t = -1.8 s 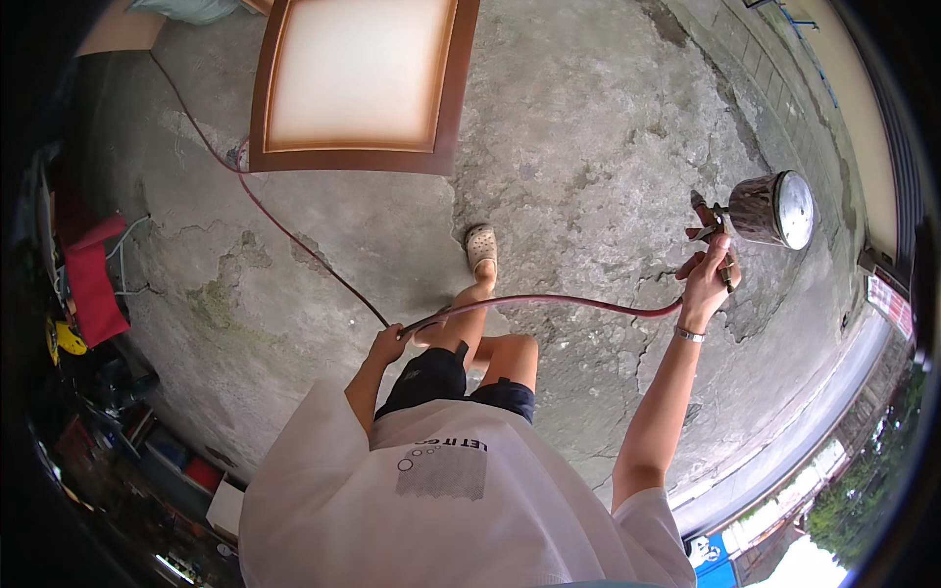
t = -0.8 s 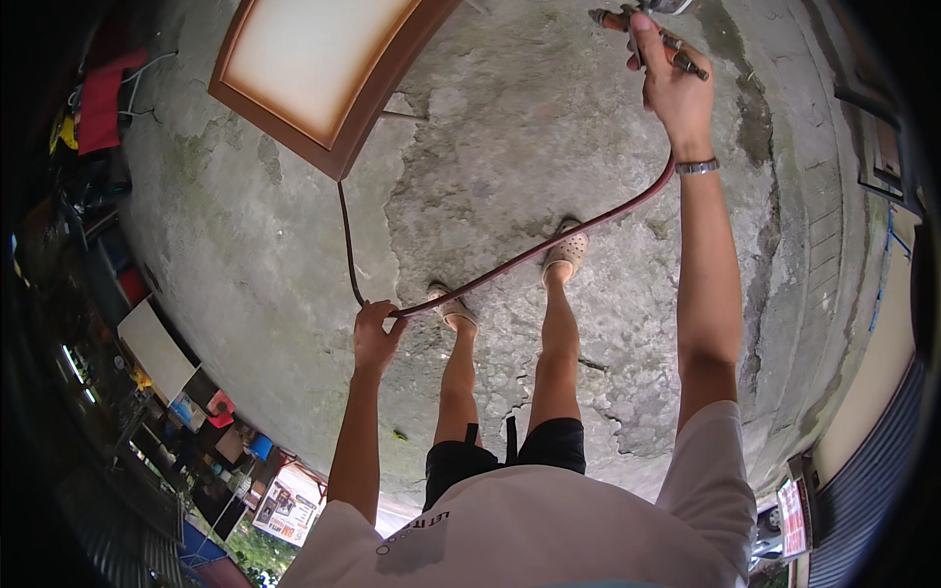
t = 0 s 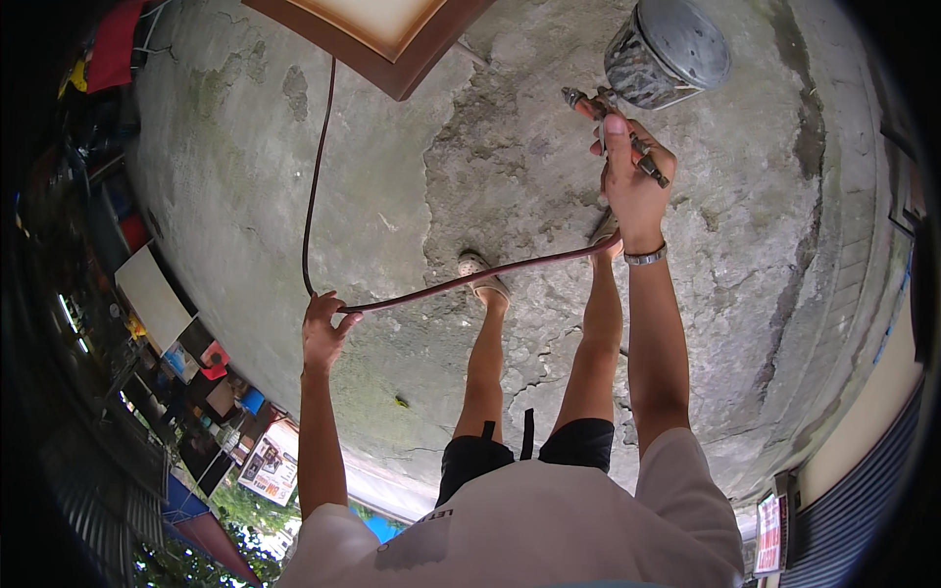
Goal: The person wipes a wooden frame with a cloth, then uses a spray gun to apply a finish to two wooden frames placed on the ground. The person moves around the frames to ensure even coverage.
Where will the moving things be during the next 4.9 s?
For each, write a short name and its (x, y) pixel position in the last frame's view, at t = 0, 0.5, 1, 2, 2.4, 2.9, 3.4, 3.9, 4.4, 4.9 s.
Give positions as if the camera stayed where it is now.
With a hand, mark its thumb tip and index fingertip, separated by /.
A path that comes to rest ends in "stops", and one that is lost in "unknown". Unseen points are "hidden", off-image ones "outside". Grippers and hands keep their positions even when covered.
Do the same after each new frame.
metal spray gun with paint cup: (635, 91) (511, 192) outside (620, 108) (507, 188) outside outside (504, 188) (655, 15) hidden
red air hose: (478, 276) (450, 322) (593, 183) (472, 284) (447, 322) (598, 179) (548, 232) (402, 315) (468, 269) (583, 117)
left hand: (359, 316)/(343, 307) (363, 331)/(345, 319) (419, 276)/(401, 266) (352, 323)/(335, 314) (348, 338)/(331, 327) (426, 290)/(408, 283) (401, 302)/(382, 293) (332, 317)/(313, 307) (360, 305)/(341, 295) (408, 261)/(393, 259)
right hand: (607, 116)/(597, 122) (501, 232)/(499, 222) outside (597, 134)/(584, 138) (492, 226)/(497, 224) outside (716, 8)/(695, 17) (463, 233)/(483, 230) (624, 41)/(616, 50) unknown

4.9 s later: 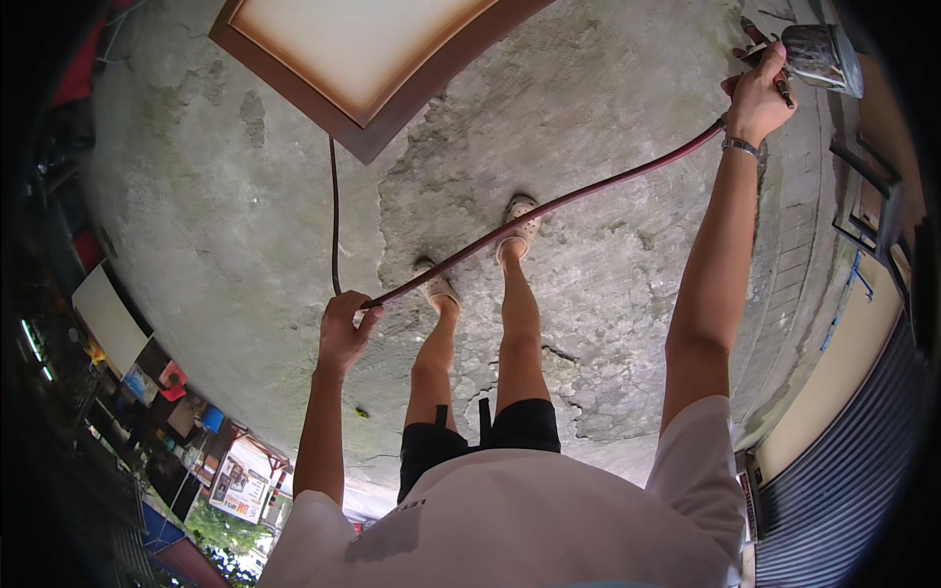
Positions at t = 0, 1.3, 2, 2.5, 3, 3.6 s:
red air hose: (537, 213) (543, 211) (162, 265) hidden hidden hidden
left hand: (383, 310)/(368, 306) (393, 317)/(375, 319) (161, 224)/(159, 230) unknown

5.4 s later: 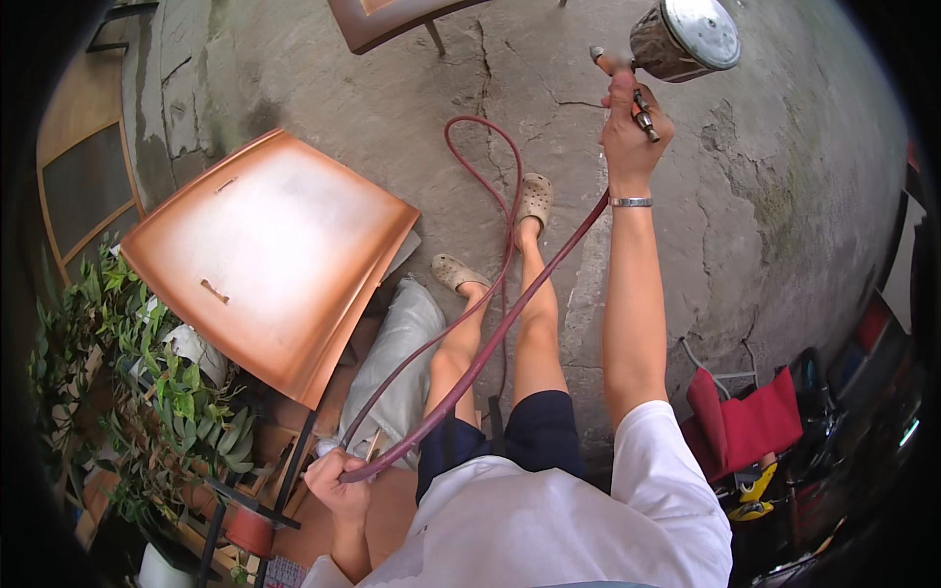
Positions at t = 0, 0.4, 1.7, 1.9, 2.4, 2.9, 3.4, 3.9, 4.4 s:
metal spray gun with paint cup: (654, 57) (759, 67) (482, 80) (654, 54) (807, 105) (555, 95) (453, 101) (670, 57) (794, 89)
red air hose: (493, 347) (591, 282) (435, 397) (500, 357) (619, 277) (440, 402) (427, 404) (533, 343) (623, 285)
left hand: (351, 453)/(349, 472) (398, 429)/(382, 450) (321, 454)/(314, 479) (349, 443)/(337, 470) (411, 435)/(386, 460) (306, 467)/(315, 494) (315, 468)/(325, 490) (361, 448)/(356, 488) (431, 448)/(396, 465)
right hand: (610, 73)/(607, 75) (737, 66)/(719, 66) (438, 124)/(452, 127) (619, 69)/(605, 79) (792, 91)/(760, 88) (518, 124)/(508, 130) (419, 143)/(425, 142) (639, 63)/(625, 67) (777, 76)/(744, 74)

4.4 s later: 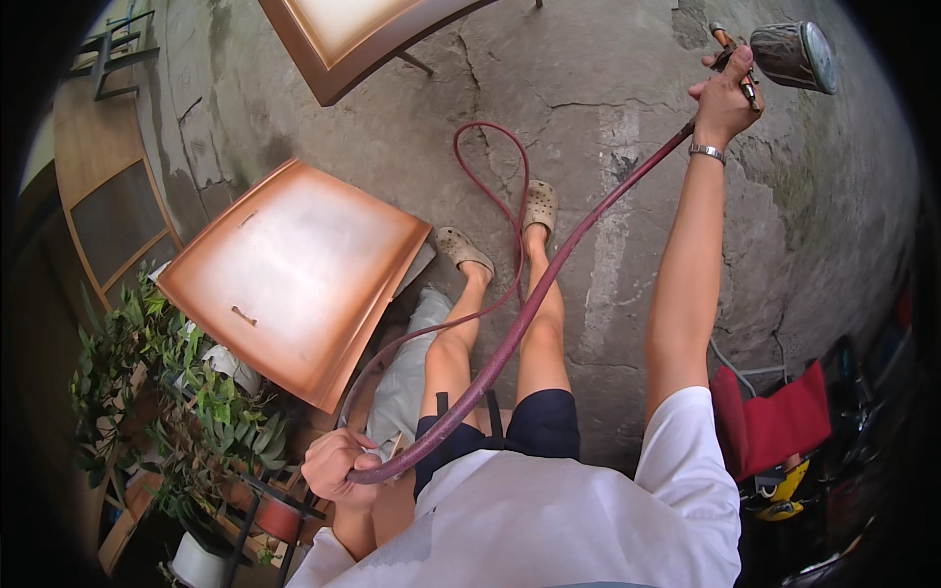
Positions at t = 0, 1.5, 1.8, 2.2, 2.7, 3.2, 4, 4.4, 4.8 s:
metal spray gun with paint cup: (765, 57) (812, 74) (837, 72) hidden hidden hidden (101, 92) (158, 140) (223, 214)
red air hose: (522, 322) (410, 279) (249, 319) (142, 262) (54, 178) (88, 99) hidden (109, 93) (138, 122)
left hand: (377, 449)/(364, 461) (239, 364)/(218, 383) (152, 302)/(146, 338) (152, 190)/(170, 195) (73, 104)/(86, 93) (128, 33)/(134, 43) unknown
right hand: (738, 47)/(707, 52) (790, 53)/(755, 50) (810, 52)/(760, 47) unknown

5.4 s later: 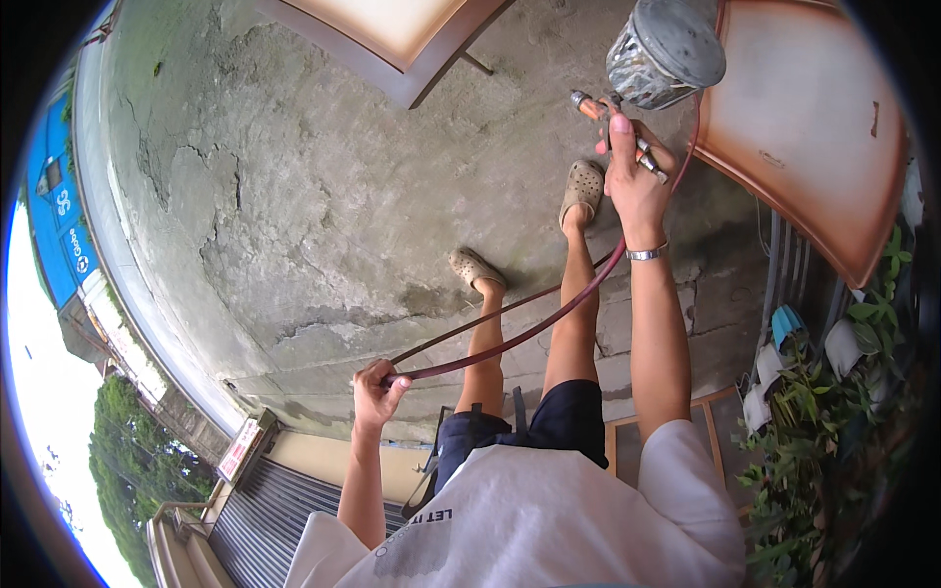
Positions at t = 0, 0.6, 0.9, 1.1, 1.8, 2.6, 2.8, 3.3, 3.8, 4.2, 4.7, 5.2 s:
metal spray gun with paint cup: (638, 91) (530, 139) (663, 14) outside (703, 16) (503, 170) (590, 83) hidden (657, 34) (474, 178) outside hidden
red air hose: (522, 338) (506, 363) (582, 261) (626, 209) (608, 249) (504, 386) (528, 351) (663, 174) (532, 327) (431, 404) (489, 327) (613, 155)
left hand: (414, 378)/(389, 385) (431, 384)/(396, 387) (469, 355)/(418, 354) (502, 340)/(440, 339) (486, 349)/(429, 354) (435, 395)/(408, 400) (448, 386)/(417, 391) (529, 350)/(471, 351) (406, 340)/(400, 359) (371, 354)/(366, 371) (383, 332)/(362, 347) (435, 262)/(407, 288)
right hand: (611, 113)/(598, 124) (523, 172)/(526, 173) (641, 29)/(631, 34) outside/(676, 2) (685, 19)/(667, 35) (494, 201)/(493, 199) (567, 113)/(561, 116) outside (639, 57)/(627, 75) (457, 220)/(461, 212) (644, 16)/(639, 33) unknown

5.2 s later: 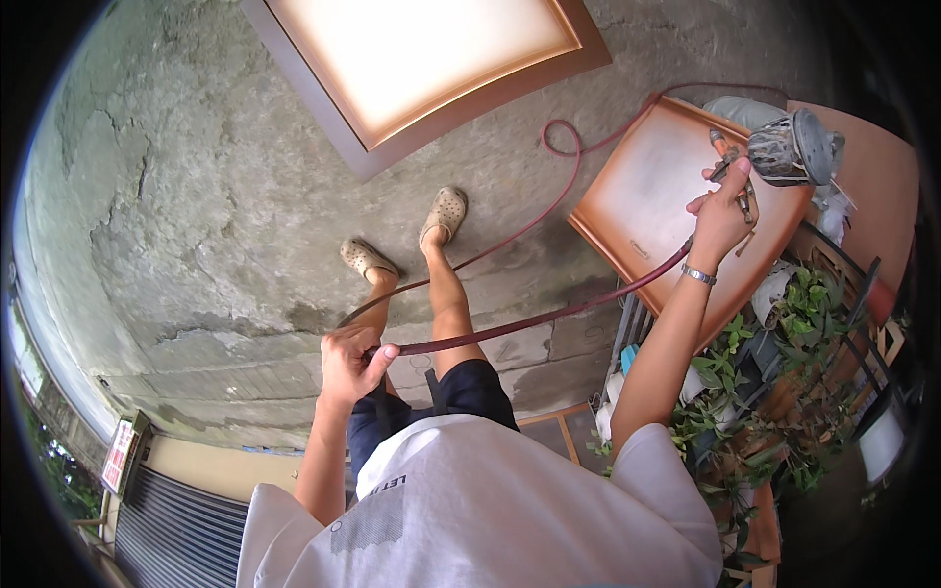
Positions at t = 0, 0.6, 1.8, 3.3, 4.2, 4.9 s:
metal spray gun with paint cup: (760, 159) (706, 120) (375, 279) (558, 234) (652, 202) (687, 202)
red air hose: (537, 319) (511, 335) (358, 437) (424, 415) (476, 383) (492, 369)
left hand: (400, 347)/(369, 357) (383, 341)/(357, 352) (304, 371)/(289, 383) (339, 367)/(317, 379) (374, 373)/(345, 377) (373, 354)/(351, 365)
right hand: (740, 159)/(714, 157) (686, 130)/(665, 134) (357, 323)/(362, 309) (527, 270)/(520, 261) (621, 220)/(609, 219) (668, 211)/(642, 213)

